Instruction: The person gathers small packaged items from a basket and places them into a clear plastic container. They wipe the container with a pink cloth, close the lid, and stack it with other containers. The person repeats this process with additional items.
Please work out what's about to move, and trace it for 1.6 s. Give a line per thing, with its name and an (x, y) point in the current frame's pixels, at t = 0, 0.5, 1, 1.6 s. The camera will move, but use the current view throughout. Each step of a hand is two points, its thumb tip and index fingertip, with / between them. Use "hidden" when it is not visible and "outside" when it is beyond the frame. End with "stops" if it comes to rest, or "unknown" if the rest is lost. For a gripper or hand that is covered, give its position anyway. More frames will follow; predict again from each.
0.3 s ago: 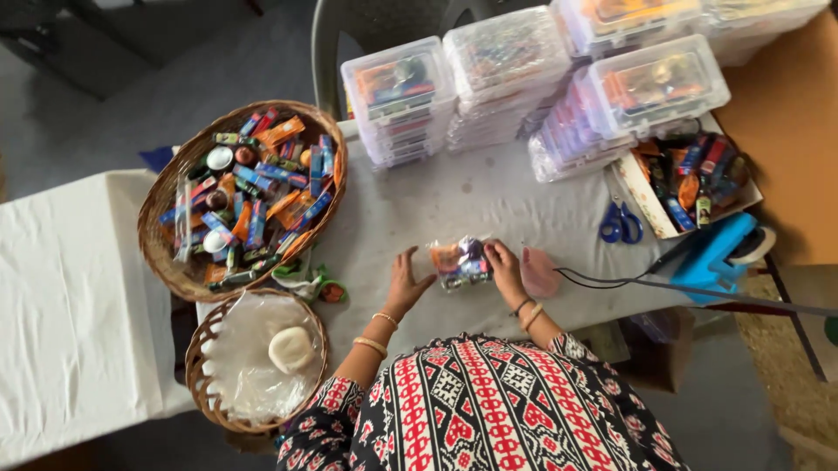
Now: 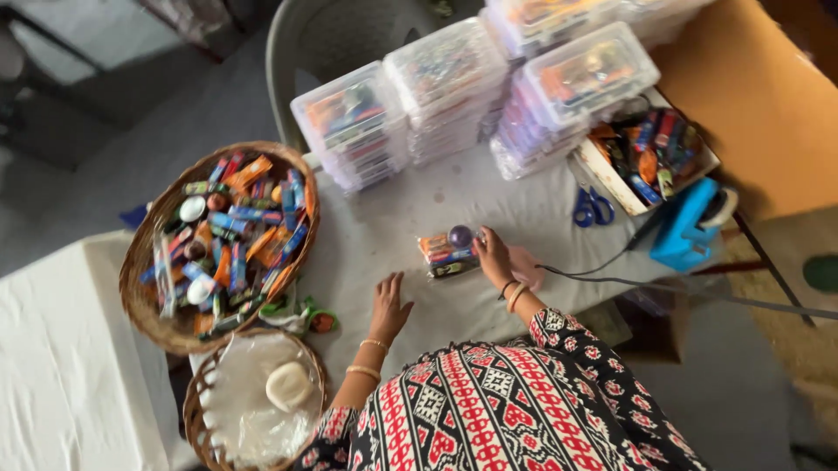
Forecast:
left hand: (413, 304)/(402, 272) (410, 310)/(400, 278) (424, 301)/(421, 280) (499, 271)/(511, 227)
right hand: (475, 237)/(481, 226) (512, 337)/(511, 337) (673, 246)/(663, 243) outside

